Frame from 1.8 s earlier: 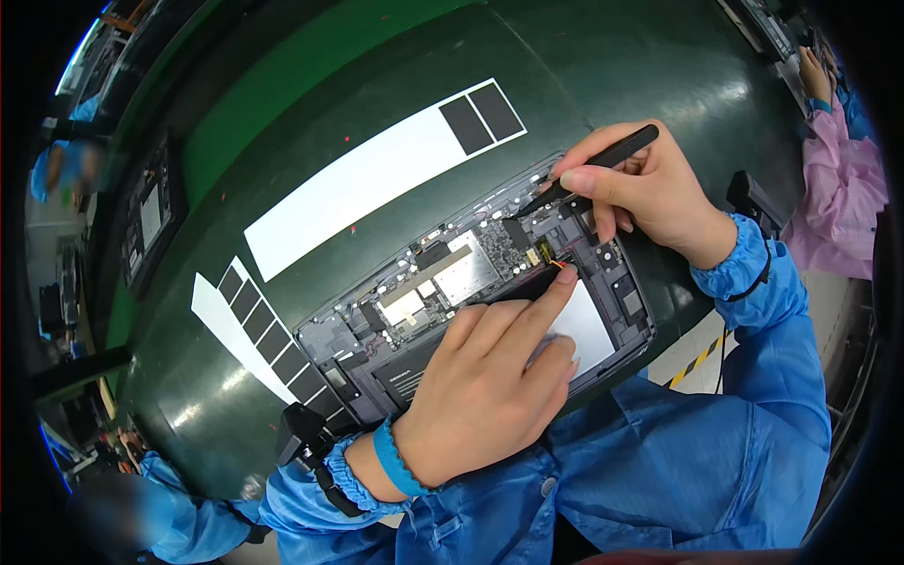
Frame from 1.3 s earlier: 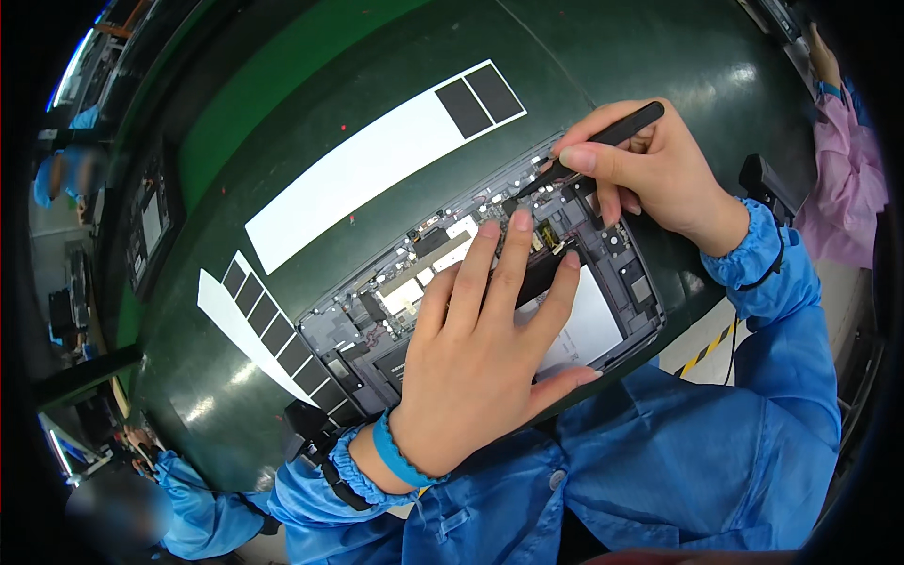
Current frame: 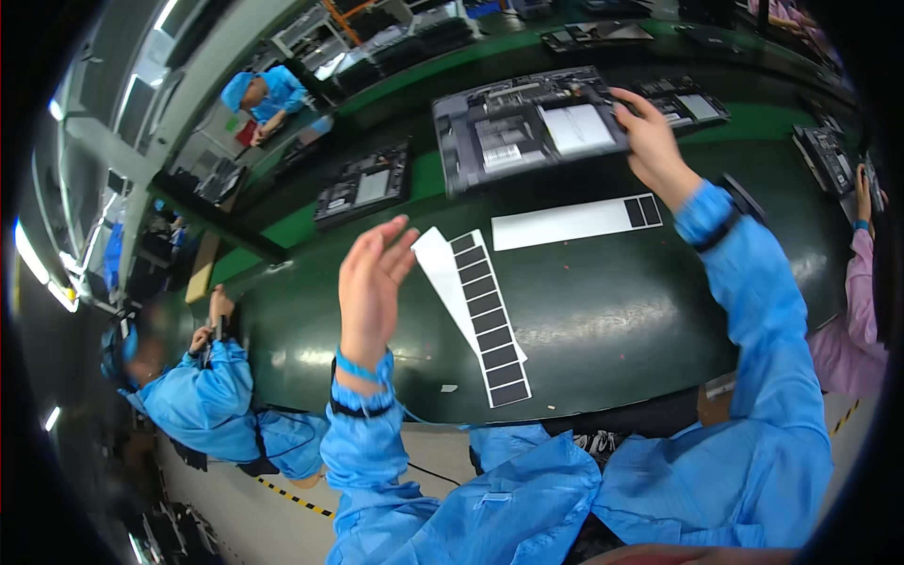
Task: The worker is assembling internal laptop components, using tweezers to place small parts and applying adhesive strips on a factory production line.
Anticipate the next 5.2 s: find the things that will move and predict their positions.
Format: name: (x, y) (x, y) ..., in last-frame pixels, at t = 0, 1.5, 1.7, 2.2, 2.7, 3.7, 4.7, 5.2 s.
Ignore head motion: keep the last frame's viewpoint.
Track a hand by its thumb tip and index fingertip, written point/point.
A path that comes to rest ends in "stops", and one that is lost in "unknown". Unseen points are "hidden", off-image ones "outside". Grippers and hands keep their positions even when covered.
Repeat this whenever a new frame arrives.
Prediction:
open laptop chassis: (530, 127) (486, 127) stops
open laptop chassis: (681, 105) (681, 105) (681, 105) (632, 110) (681, 163) (640, 312) stops
left hand: (378, 239)/(398, 224) (340, 194)/(346, 216) (407, 259)/(396, 238) (494, 360)/(490, 312) (504, 341)/(486, 292) (661, 245)/(636, 211) stops
right hand: (616, 109)/(609, 94) (696, 148)/(698, 138) (714, 103)/(731, 98) (693, 102)/(694, 96) (770, 175)/(765, 159) (660, 179)/(660, 190) (667, 184)/(661, 184) (664, 185)/(661, 187)

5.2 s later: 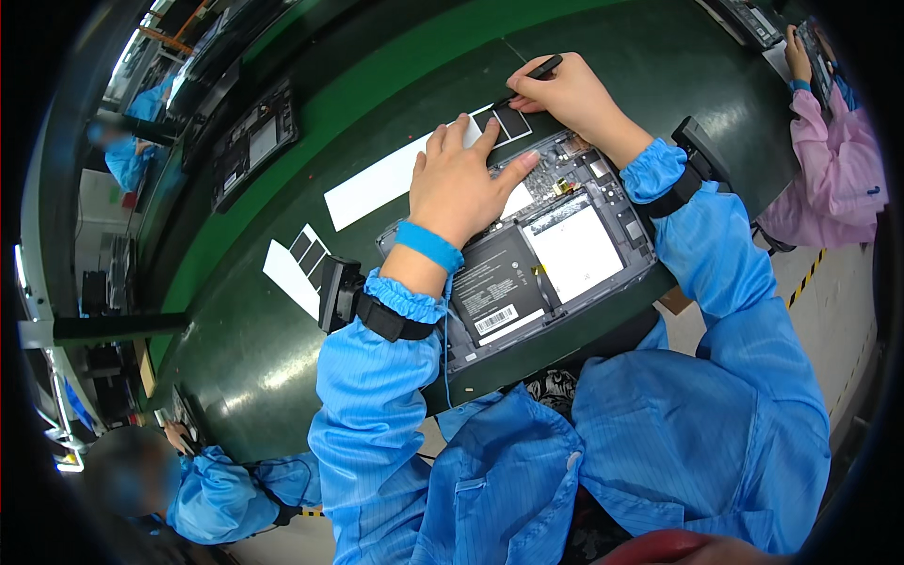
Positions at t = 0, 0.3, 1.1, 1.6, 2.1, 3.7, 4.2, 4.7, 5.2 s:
black tweezers: (531, 79) (535, 80) (542, 127) (545, 136) (550, 144) (546, 142) (532, 125) (458, 147) (348, 201)
white sheet full of black adhesive strips: (312, 254) (312, 254) (312, 254) (312, 254) (312, 254) (312, 254) (312, 254) (389, 337) (388, 329)
small black adhesive strip: hidden (483, 121) (484, 174) (491, 180) (497, 182) (497, 181) hidden hidden hidden
left hand: (531, 162)/(489, 125) (530, 162)/(490, 128) (473, 192)/(477, 190) (481, 178)/(477, 204) (486, 181)/(471, 204) (487, 185)/(463, 211) (483, 182)/(458, 210) (400, 341)/(369, 312) (386, 266)/(332, 244)
right hand: (513, 81)/(512, 84) (515, 80)/(511, 82) (527, 128)/(517, 123) (533, 133)/(528, 136) (536, 145)/(534, 144) (527, 142)/(526, 144) (519, 122)/(515, 127) (431, 155)/(431, 156) (335, 214)/(346, 209)

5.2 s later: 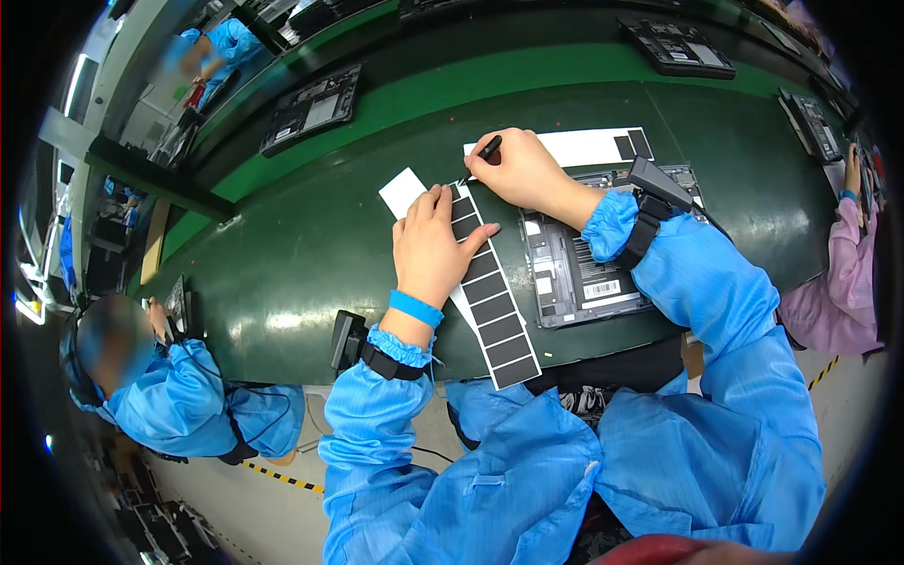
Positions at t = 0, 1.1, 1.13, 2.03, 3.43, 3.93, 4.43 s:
black tweezers: (483, 154) (491, 163) (502, 156) (628, 184) (630, 186) (627, 186) (623, 153)
left hand: (491, 226)/(445, 188) (483, 219)/(446, 187) (480, 220)/(443, 189) (574, 287)/(597, 265) (578, 285)/(590, 220) (579, 283)/(591, 221) (531, 227)/(526, 206)
right hand: (470, 159)/(475, 161) (474, 171)/(474, 163) (482, 165)/(481, 159) (619, 180)/(609, 177) (620, 180)/(611, 177) (621, 181)/(610, 178) (599, 147)/(588, 148)

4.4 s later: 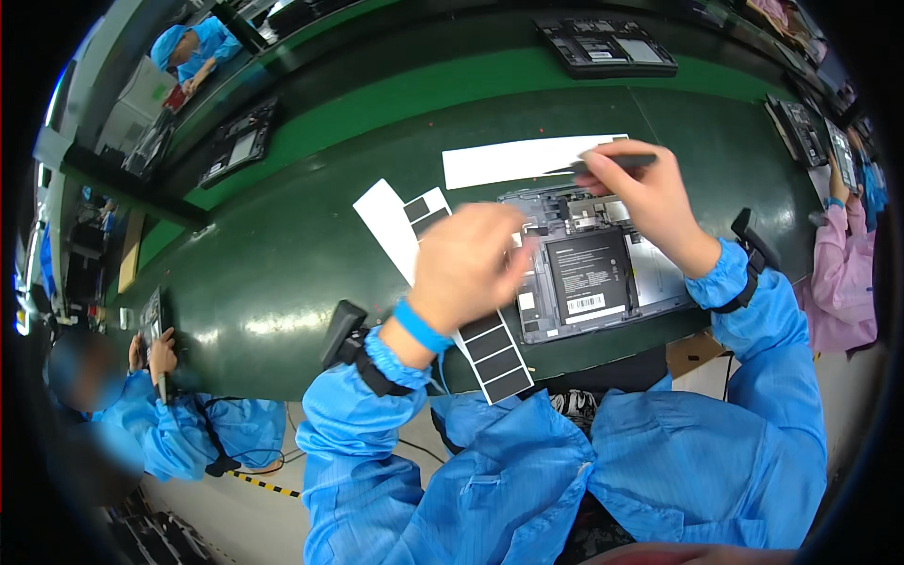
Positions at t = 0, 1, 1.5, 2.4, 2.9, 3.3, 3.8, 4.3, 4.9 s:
open laptop chassis: (600, 261) (600, 261) (600, 261) (600, 261) (600, 261) (600, 261) (600, 261) (585, 215) (335, 109)
black tweezers: (610, 164) (450, 171) (446, 197) (684, 189) (679, 187) (679, 188) (709, 154) (706, 202) (391, 73)
small black adhesive strip: (417, 209) (417, 209) (500, 204) (640, 206) (636, 205) (632, 202) hidden hidden hidden
left hand: (514, 240)/(509, 219) (446, 241)/(411, 203) (443, 242)/(413, 206) (637, 295)/(656, 257) (633, 294)/(656, 260) (634, 291)/(659, 256) (622, 282)/(653, 232) (479, 319)/(469, 244) (414, 230)/(378, 198)
right hand: (585, 157)/(574, 157) (435, 181)/(440, 177) (433, 207)/(428, 196) (680, 182)/(666, 182) (676, 183)/(664, 185) (675, 181)/(663, 184) (713, 145)/(688, 141) (688, 214)/(693, 176) (393, 76)/(400, 54)

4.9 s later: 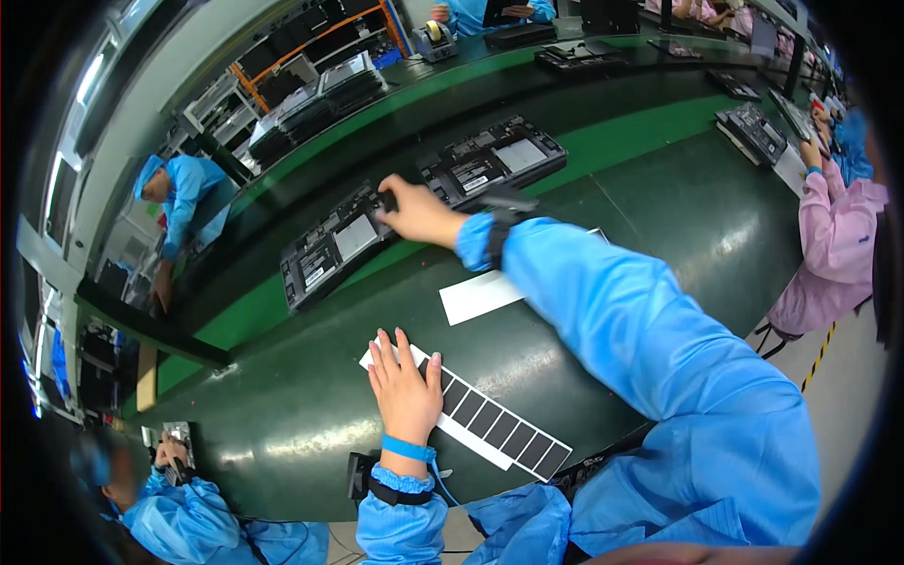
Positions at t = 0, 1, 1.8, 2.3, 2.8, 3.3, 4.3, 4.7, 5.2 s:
open laptop chassis: (342, 243) (319, 250) stops
open laptop chassis: (494, 162) (600, 223) (609, 346) stops
black tweezers: (388, 201) hidden (624, 216) (630, 226) (641, 221) (653, 246) (646, 258) (645, 260) (660, 251)
small black adhesive strip: hidden hidden hidden hidden (601, 246) (604, 279) (605, 283) (605, 283) hidden
left hand: (438, 354)/(398, 328) (432, 347)/(397, 316) (608, 272)/(586, 246) (608, 289)/(589, 256) (610, 287)/(590, 257) (590, 264)/(580, 287) (596, 281)/(582, 296) (595, 283)/(579, 295) (598, 286)/(572, 302)
right hand: (392, 204)/(394, 180) (694, 198)/(686, 167) (608, 209)/(603, 220) (617, 229)/(614, 227) (626, 219)/(619, 218) (644, 245)/(635, 243) (640, 254)/(635, 252) (637, 257)/(634, 255) (641, 251)/(636, 251)

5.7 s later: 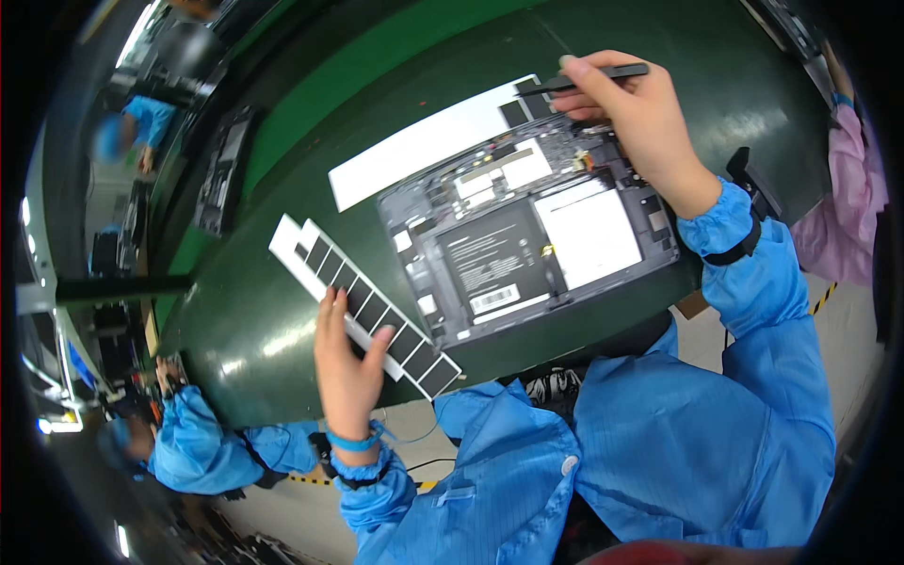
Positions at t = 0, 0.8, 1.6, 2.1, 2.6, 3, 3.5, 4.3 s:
black tweezers: (586, 79) (330, 190) (404, 136) (544, 116) (525, 164) (523, 142) (517, 144) (312, 199)
small black adhesive strip: hidden hidden (353, 197) (465, 171) (463, 204) (466, 180) hidden hidden
left hand: (379, 320)/(349, 287) (381, 262)/(319, 239) (275, 206)/(270, 211) (243, 190)/(246, 185) (469, 295)/(478, 243) (465, 293)/(477, 242) (507, 283)/(490, 206) (335, 255)/(291, 227)
right hand: (579, 67)/(570, 73) (318, 207)/(328, 199) (372, 141)/(379, 137) (520, 112)/(513, 111) (506, 157)/(501, 151) (509, 136)/(507, 134) (502, 145)/(500, 140) (298, 210)/(311, 201)

